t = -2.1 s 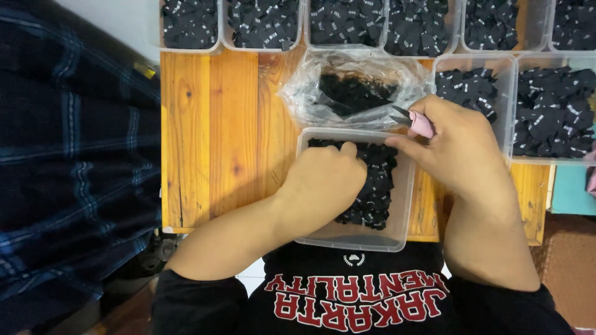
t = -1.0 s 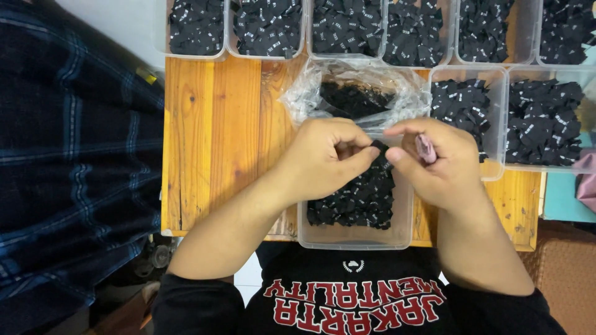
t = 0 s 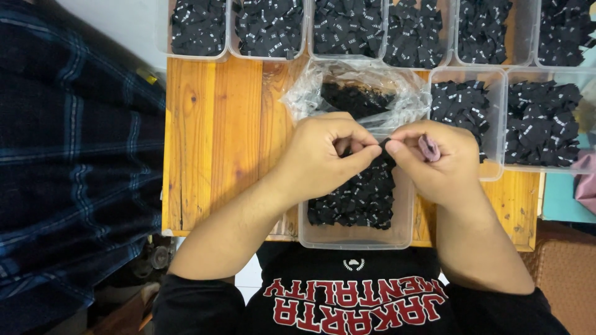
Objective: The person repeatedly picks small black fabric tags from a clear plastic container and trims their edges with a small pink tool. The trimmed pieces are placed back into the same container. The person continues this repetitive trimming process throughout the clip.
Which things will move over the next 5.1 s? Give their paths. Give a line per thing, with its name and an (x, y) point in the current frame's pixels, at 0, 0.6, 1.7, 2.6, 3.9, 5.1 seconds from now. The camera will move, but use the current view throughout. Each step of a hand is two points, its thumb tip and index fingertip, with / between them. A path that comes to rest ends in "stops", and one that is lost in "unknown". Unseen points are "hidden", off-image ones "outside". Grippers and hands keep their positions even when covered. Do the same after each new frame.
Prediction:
pink-handled thread snips: (428, 148) (436, 142) (438, 144) (435, 143) (397, 138) (397, 137)
small black fabric tag: (383, 144) (388, 140) (388, 144) (387, 140) (376, 119) (377, 119)
left hand: (377, 150)/(379, 144) (382, 148)/(382, 145) (389, 150)/(386, 131) (385, 140)/(387, 130) (367, 123)/(369, 116) (369, 124)/(370, 118)
right hand: (389, 141)/(390, 141) (395, 132)/(397, 133) (393, 137)/(395, 136) (392, 133)/(393, 132) (390, 143)/(384, 128) (392, 138)/(383, 128)

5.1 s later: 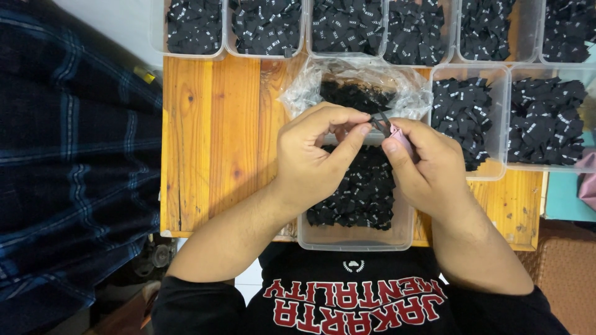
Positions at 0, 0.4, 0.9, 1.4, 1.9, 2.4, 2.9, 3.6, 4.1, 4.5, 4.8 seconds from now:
right hand: (390, 136)/(382, 127) (390, 138)/(382, 129) (389, 134)/(381, 131) (391, 140)/(383, 136) (389, 141)/(382, 137) (387, 142)/(380, 138) (390, 139)/(381, 136) (387, 138)/(377, 135) (387, 135)/(376, 135) (385, 139)/(377, 135) (388, 143)/(383, 139)

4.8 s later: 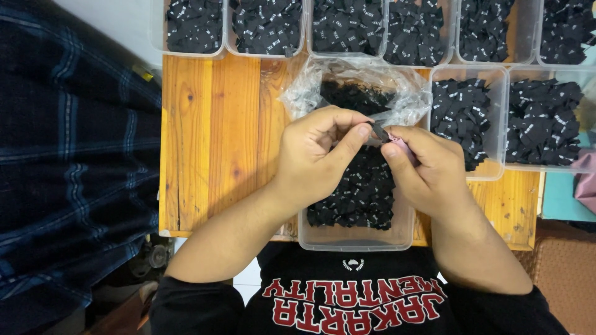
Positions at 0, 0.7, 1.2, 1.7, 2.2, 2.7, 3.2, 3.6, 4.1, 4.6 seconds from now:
pink-handled thread snips: (394, 140) (393, 141) (393, 142) (396, 141) (394, 142) (394, 145) (395, 144) (393, 145) (393, 146) (407, 138)
left hand: (365, 124)/(370, 119) (366, 124)/(370, 118) (365, 122)/(372, 120) (363, 122)/(370, 120) (367, 126)/(374, 127) (368, 129)/(374, 132) (369, 129)/(377, 132) (369, 130)/(374, 134) (369, 132)/(376, 133) (369, 128)/(376, 123)
right hand: (388, 144)/(382, 140) (388, 143)/(381, 140) (384, 143)/(379, 139) (391, 143)/(383, 138) (389, 147)/(383, 141) (387, 148)/(382, 143) (391, 147)/(382, 144) (388, 147)/(380, 143) (387, 145)/(380, 144) (403, 137)/(389, 133)

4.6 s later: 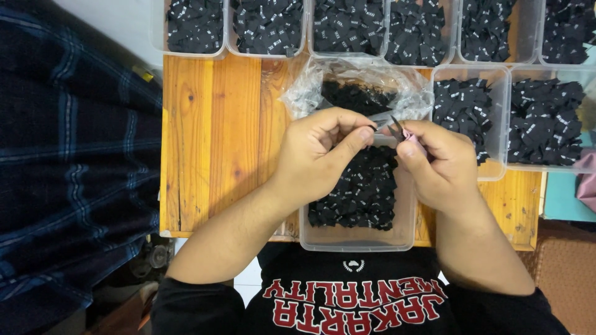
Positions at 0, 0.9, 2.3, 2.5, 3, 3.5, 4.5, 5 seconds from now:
pink-handled thread snips: (408, 137) (422, 158) (427, 144) (427, 144) (421, 139) (388, 149) stops
small black fabric tag: (372, 128) (391, 171) (387, 148) (387, 148) (367, 132) (367, 135) (371, 137) (371, 135)
left hand: (369, 127)/(377, 122) (384, 164)/(401, 186) (384, 152)/(385, 147) (384, 152)/(385, 144) (364, 133)/(366, 133) (362, 134)/(361, 135) (366, 136)/(369, 136) (367, 135)/(369, 136)
right hand: (404, 135)/(390, 132) (395, 169)/(392, 165) (395, 147)/(395, 147) (396, 148)/(395, 148) (419, 152)/(393, 133) (387, 158)/(381, 150) (385, 158)/(380, 149) (384, 157)/(377, 146)

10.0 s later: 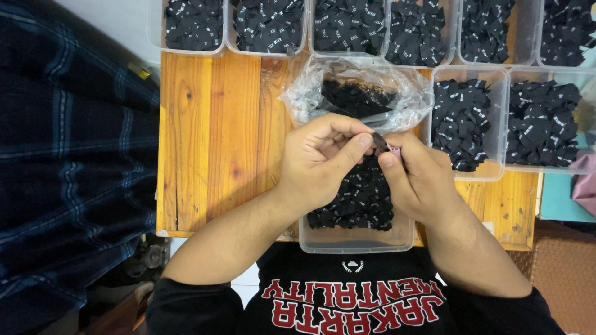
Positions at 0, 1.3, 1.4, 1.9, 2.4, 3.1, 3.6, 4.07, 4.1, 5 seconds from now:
pink-handled thread snips: (391, 149) (390, 147) (391, 148) (411, 150) (422, 142) (431, 139) (425, 151) (420, 153) (417, 153) (422, 151)
small black fabric tag: (374, 136) (375, 135) (375, 134) (358, 122) hidden hidden hidden hidden hidden hidden
left hand: (366, 135)/(371, 129) (369, 134)/(373, 129) (367, 133)/(372, 127) (350, 127)/(363, 112) (334, 39)/(344, 31) (354, 161)/(361, 163) (339, 158)/(347, 161) (364, 156)/(370, 145) (364, 156)/(370, 144) (373, 158)/(382, 123)
right hand: (388, 148)/(378, 152) (390, 147)/(376, 150) (390, 148)/(377, 148) (393, 150)/(396, 128) (400, 140)/(407, 121) (413, 134)/(404, 125) (402, 145)/(396, 133) (390, 147)/(390, 135) (388, 148)/(388, 136) (391, 145)/(391, 146)

